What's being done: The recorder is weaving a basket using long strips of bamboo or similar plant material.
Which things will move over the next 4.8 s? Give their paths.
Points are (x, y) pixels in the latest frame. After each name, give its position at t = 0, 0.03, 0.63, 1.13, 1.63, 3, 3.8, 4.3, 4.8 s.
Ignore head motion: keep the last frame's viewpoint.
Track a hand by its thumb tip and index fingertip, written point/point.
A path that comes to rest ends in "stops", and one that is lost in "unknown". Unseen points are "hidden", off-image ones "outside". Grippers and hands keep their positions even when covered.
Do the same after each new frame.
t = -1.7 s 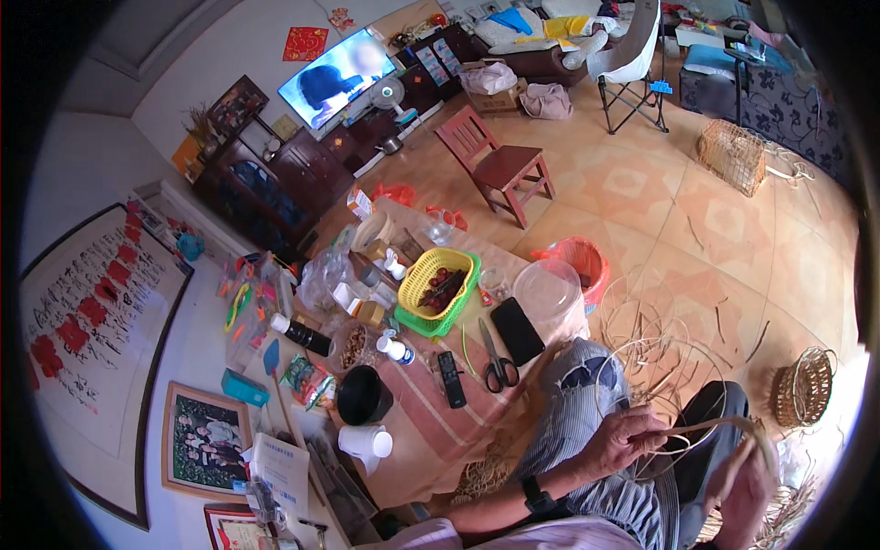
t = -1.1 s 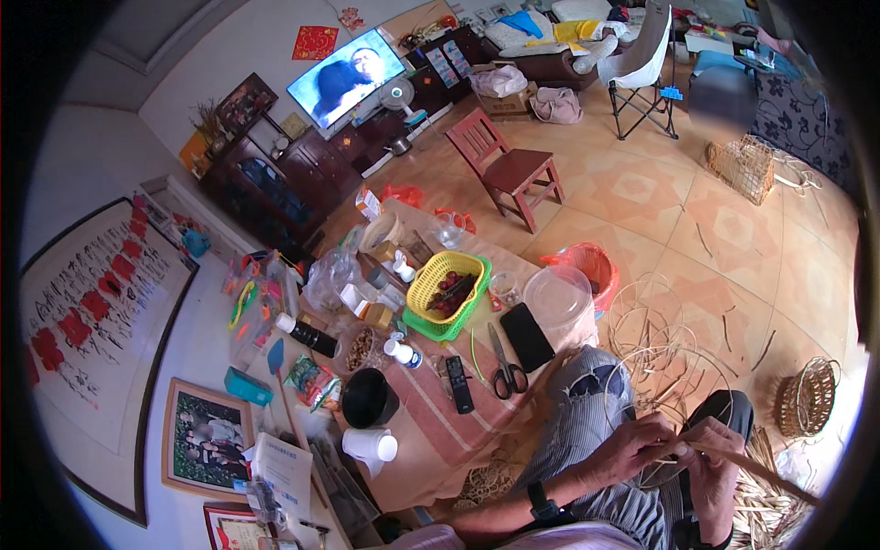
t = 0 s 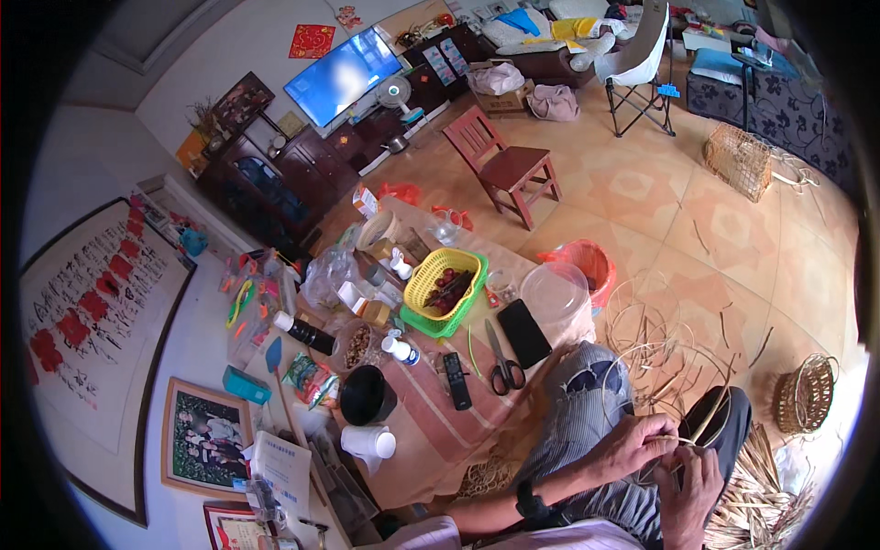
flat tan weaving strip: (701, 426) (702, 426) (670, 460) (723, 452) (703, 408) (678, 464) (746, 456) (733, 369) (682, 427)
right hand: (674, 464)/(682, 460) (673, 464)/(682, 457) (669, 475)/(662, 479) (744, 461)/(733, 462) (680, 418)/(687, 418) (690, 466)/(677, 469) (686, 436)/(697, 434) (681, 417)/(684, 419) (683, 454)/(694, 453)

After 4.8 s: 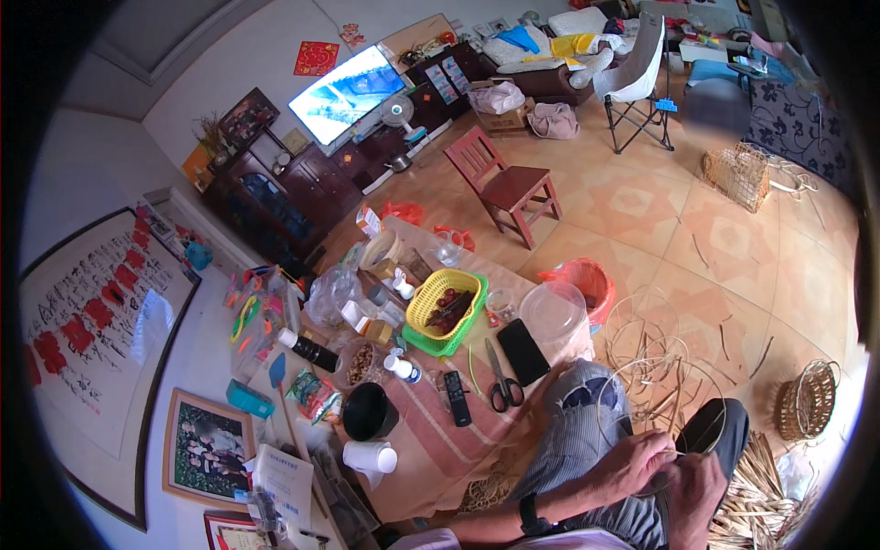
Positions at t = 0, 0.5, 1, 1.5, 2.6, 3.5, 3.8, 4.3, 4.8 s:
flat tan weaving strip: (677, 440) (676, 452) (680, 479) (725, 486) (688, 461) (673, 473) (681, 479) (724, 470) (742, 393)
right hand: (678, 466)/(688, 465) (661, 480)/(666, 474) (687, 486)/(678, 492) (679, 472)/(692, 462) (693, 445)/(701, 440) (670, 480)/(658, 490) (685, 486)/(673, 497) (739, 483)/(728, 484) (694, 426)/(697, 428)

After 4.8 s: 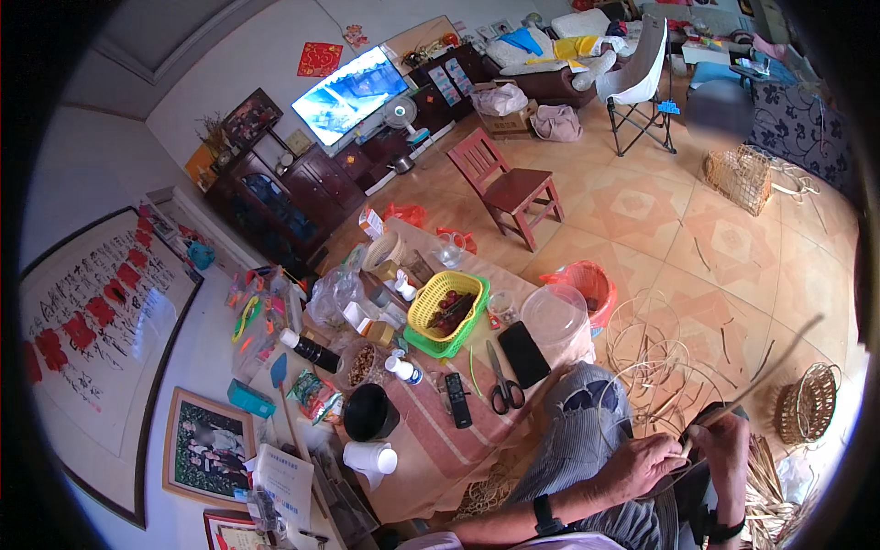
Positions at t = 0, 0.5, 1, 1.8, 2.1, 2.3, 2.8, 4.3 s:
flat tan weaving strip: (743, 396) (700, 451) (668, 465) (669, 468) (681, 482) (691, 478) (728, 460) (671, 471)
right hand: (695, 429)/(697, 432) (699, 447)/(711, 438) (650, 482)/(666, 470) (666, 479)/(660, 477) (687, 491)/(676, 496) (707, 482)/(697, 492) (684, 456)/(696, 443) (673, 472)/(668, 476)

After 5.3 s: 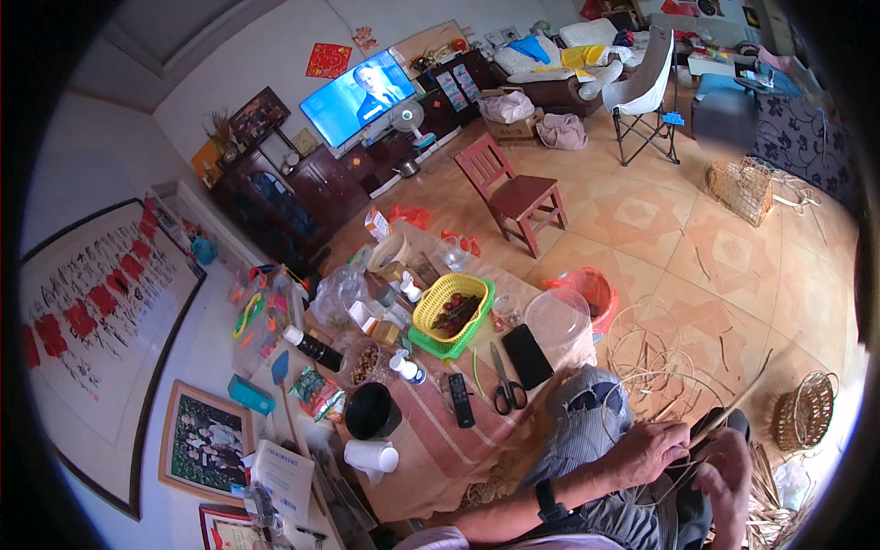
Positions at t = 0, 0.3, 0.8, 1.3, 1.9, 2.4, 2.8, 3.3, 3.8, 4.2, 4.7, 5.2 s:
flat tan weaving strip: (718, 422) (733, 399) (731, 395) (691, 448) (679, 469) (682, 467) (690, 472) (706, 444) (698, 432) (681, 465) (671, 477) (689, 474)
right hand: (705, 466)/(716, 441) (698, 436)/(718, 418) (695, 430)/(702, 423) (702, 427)/(702, 421) (671, 468)/(660, 470) (685, 467)/(669, 480) (704, 473)/(694, 487) (728, 441)/(733, 444) (705, 431)/(711, 421) (682, 475)/(685, 471) (673, 471)/(664, 472) (690, 472)/(682, 480)

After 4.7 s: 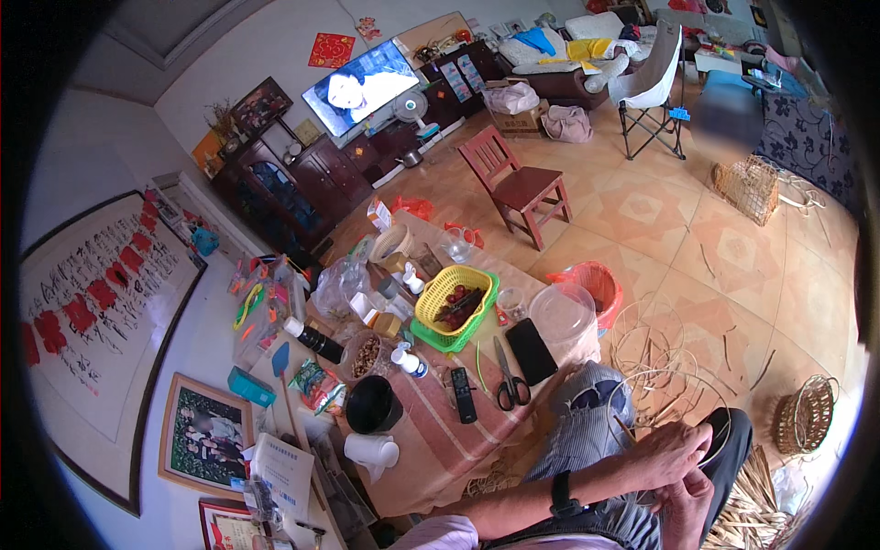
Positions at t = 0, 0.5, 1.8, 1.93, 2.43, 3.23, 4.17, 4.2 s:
flat tan weaving strip: (674, 478) (691, 476) (706, 462) (699, 462) (692, 443) (683, 472) stops
left hand: (697, 453)/(694, 443) (699, 459)/(692, 452) (694, 462)/(685, 458) (692, 464)/(685, 460) (678, 466)/(693, 440) (685, 464)/(684, 456) (681, 466)/(676, 458) (680, 468)/(674, 461)
right hand: (676, 473)/(666, 474) (692, 474)/(684, 482) (714, 450)/(717, 453) (706, 450)/(707, 454) (707, 442)/(710, 437) (677, 486)/(686, 476) (681, 475)/(677, 479) (682, 476)/(680, 479)

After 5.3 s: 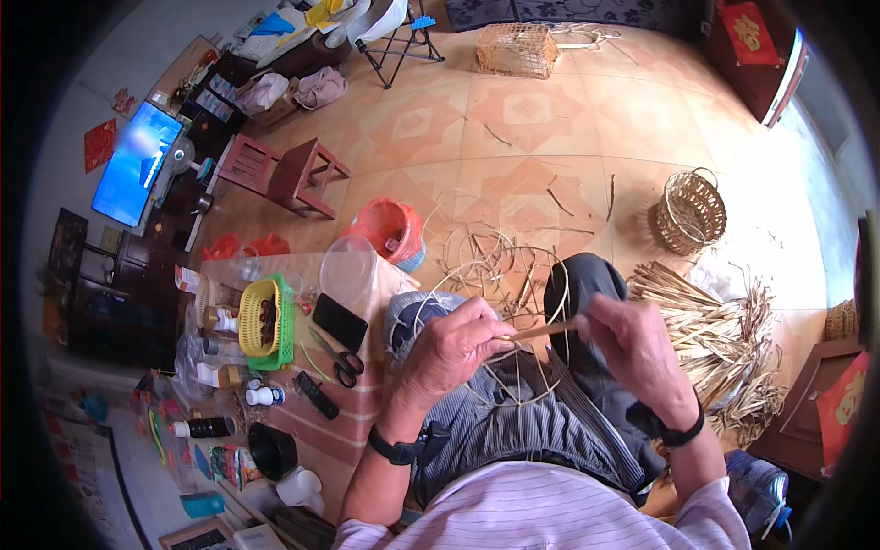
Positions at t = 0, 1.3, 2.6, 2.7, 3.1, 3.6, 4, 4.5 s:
flat tan weaving strip: (545, 330) (539, 328) (523, 363) (522, 360) (530, 385) (547, 343) (547, 348) (558, 314)
left hand: (506, 348)/(509, 330) (503, 345)/(503, 338) (531, 330)/(522, 322) (530, 327)/(523, 322) (525, 323)/(519, 322) (525, 342)/(526, 331) (530, 343)/(524, 329) (533, 344)/(521, 333)
right hand: (581, 327)/(592, 328) (577, 313)/(588, 313) (504, 363)/(506, 380) (507, 360)/(510, 381) (524, 351)/(525, 369) (562, 340)/(562, 355) (561, 364)/(570, 380) (594, 300)/(598, 291)

